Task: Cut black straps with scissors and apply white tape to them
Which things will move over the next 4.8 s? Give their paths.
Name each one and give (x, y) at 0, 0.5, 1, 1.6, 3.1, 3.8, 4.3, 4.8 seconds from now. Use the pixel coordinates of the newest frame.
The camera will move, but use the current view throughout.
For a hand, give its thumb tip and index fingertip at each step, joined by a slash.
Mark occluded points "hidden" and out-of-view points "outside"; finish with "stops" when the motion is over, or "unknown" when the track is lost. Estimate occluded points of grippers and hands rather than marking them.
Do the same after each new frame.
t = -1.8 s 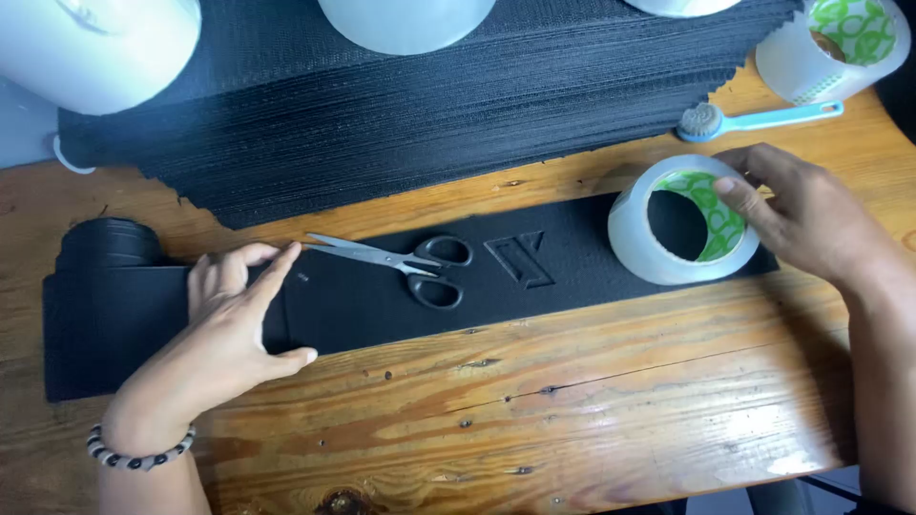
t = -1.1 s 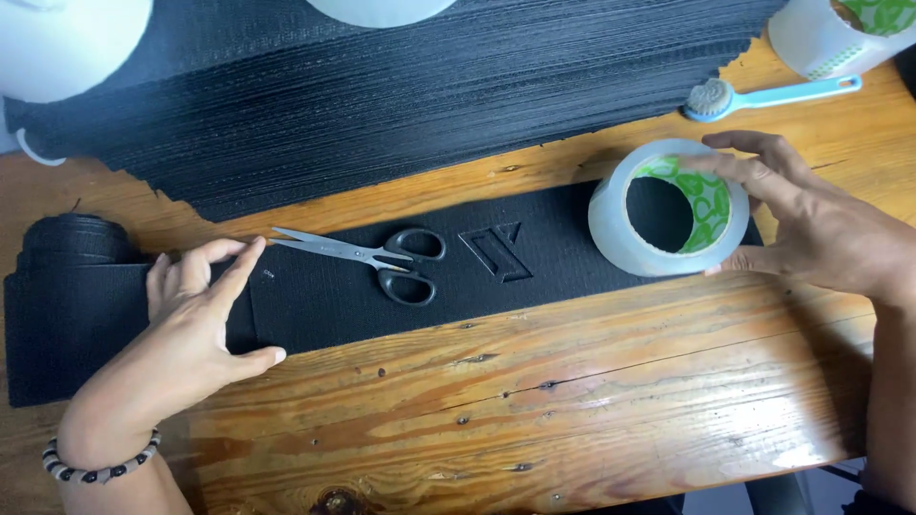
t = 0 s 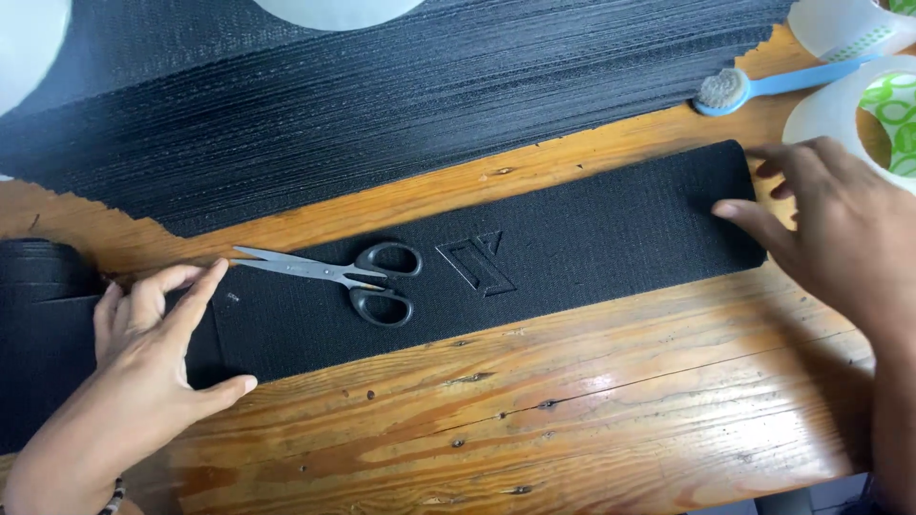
black strap piece with embossed logo: (490, 260) (483, 260) (481, 264) (484, 263) (506, 261) (500, 258) (473, 266) (469, 268)
left hand: (248, 384)/(221, 262) (235, 388)/(210, 265) (235, 389)/(210, 264) (237, 387)/(212, 265) (311, 389)/(261, 264) (656, 316)/(679, 227) (623, 306)/(655, 228) (624, 305)/(657, 227)
right hand: (722, 211)/(756, 160) (747, 191)/(783, 146) (746, 192)/(756, 147) (736, 206)/(763, 158) (737, 199)/(773, 138) (725, 207)/(740, 146) (736, 184)/(739, 147) (725, 199)/(701, 175)

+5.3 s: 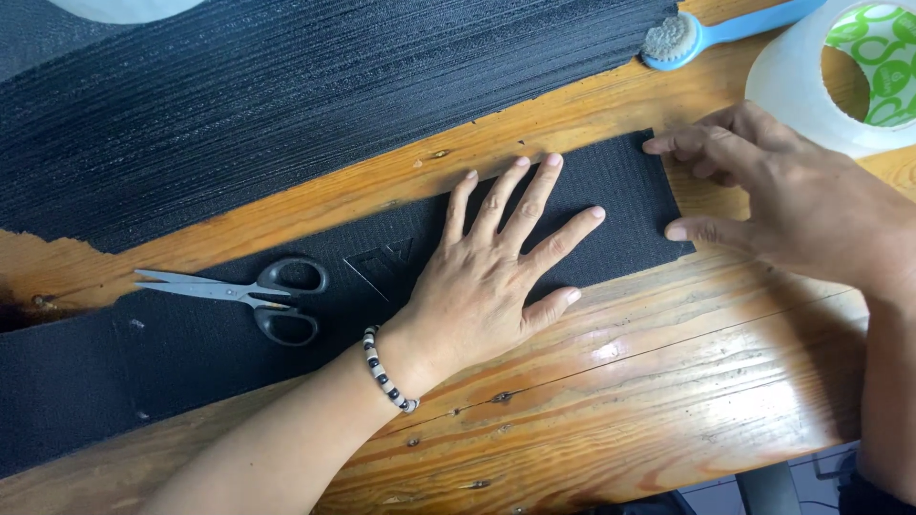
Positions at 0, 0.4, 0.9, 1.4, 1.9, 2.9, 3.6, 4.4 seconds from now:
clear tape roll with green core: (844, 72) (844, 72) (844, 72) (844, 72) (844, 72) (837, 80) (652, 170) (629, 199)
left hand: (580, 295)/(601, 212) (575, 296)/(603, 210) (579, 294)/(604, 211) (579, 293)/(604, 212) (580, 295)/(604, 212) (582, 295)/(607, 213) (581, 293)/(572, 185) (583, 304)/(553, 161)
right hand: (679, 234)/(656, 145) (676, 236)/(658, 141) (676, 230)/(656, 141) (675, 228)/(655, 142) (677, 230)/(660, 139) (789, 147)/(840, 46) (632, 238)/(629, 189) (603, 279)/(576, 211)

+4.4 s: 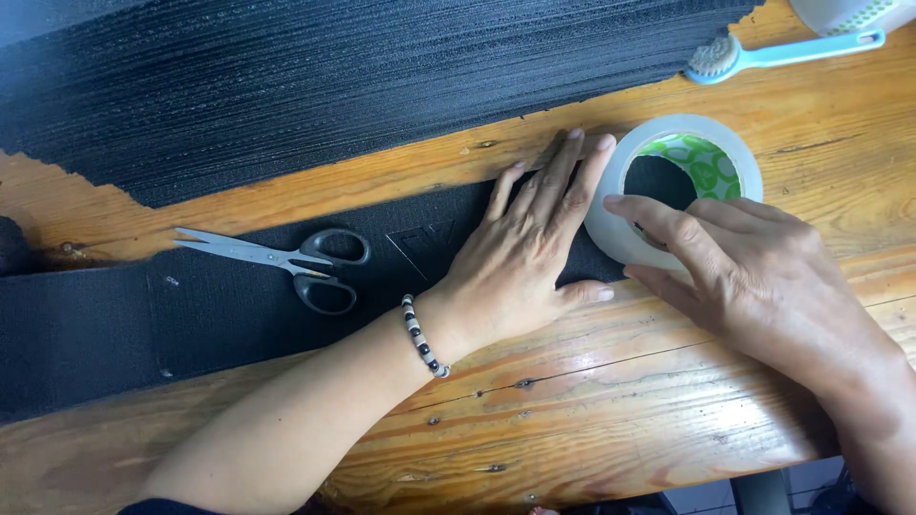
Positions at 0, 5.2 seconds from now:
clear tape roll with green core: (674, 193) (838, 192)
left hand: (609, 297)/(605, 152) (448, 348)/(413, 234)

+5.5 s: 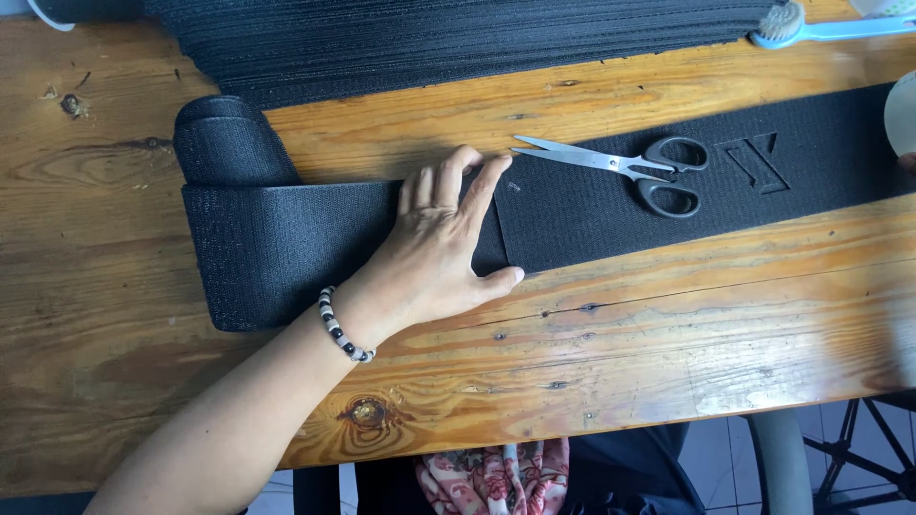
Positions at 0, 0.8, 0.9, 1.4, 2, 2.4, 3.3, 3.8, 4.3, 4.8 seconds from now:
black-handled scissors: (623, 164) (623, 164) (623, 164) (650, 164) (624, 102) (607, 133) stops
left hand: (516, 276)/(506, 163) (519, 275)/(505, 162) (518, 277)/(505, 163) (522, 278)/(505, 166) (525, 278)/(506, 167) (517, 277)/(506, 163) (480, 218)/(479, 166) (478, 199)/(465, 163) (486, 180)/(474, 161) (490, 178)/(498, 154)

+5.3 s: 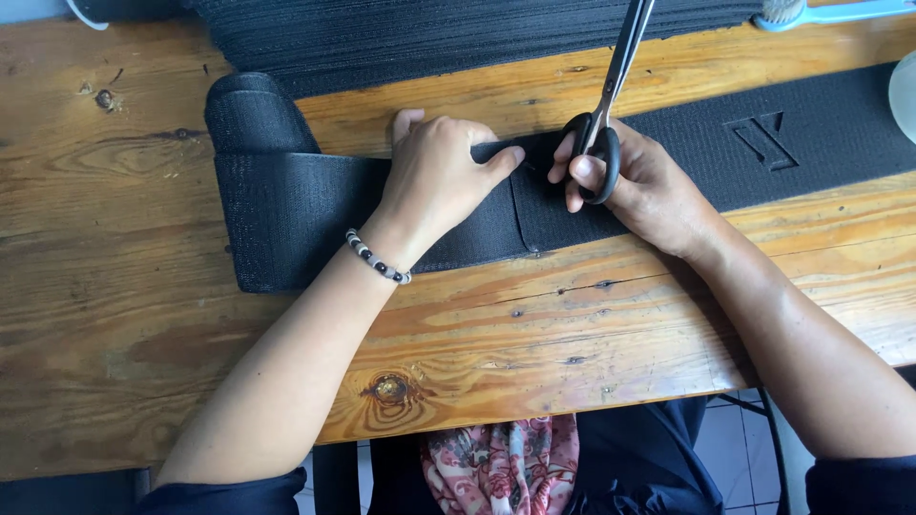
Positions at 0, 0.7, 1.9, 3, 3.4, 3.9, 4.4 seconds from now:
black-handled scissors: (604, 107) (605, 108) (604, 196) (558, 307) (549, 295) (546, 287) (549, 286)
right hand: (570, 162)/(556, 159) (569, 162)/(554, 160) (600, 261)/(576, 268) (584, 338)/(550, 377) (576, 322)/(538, 363) (571, 315)/(533, 356) (576, 312)/(542, 356)

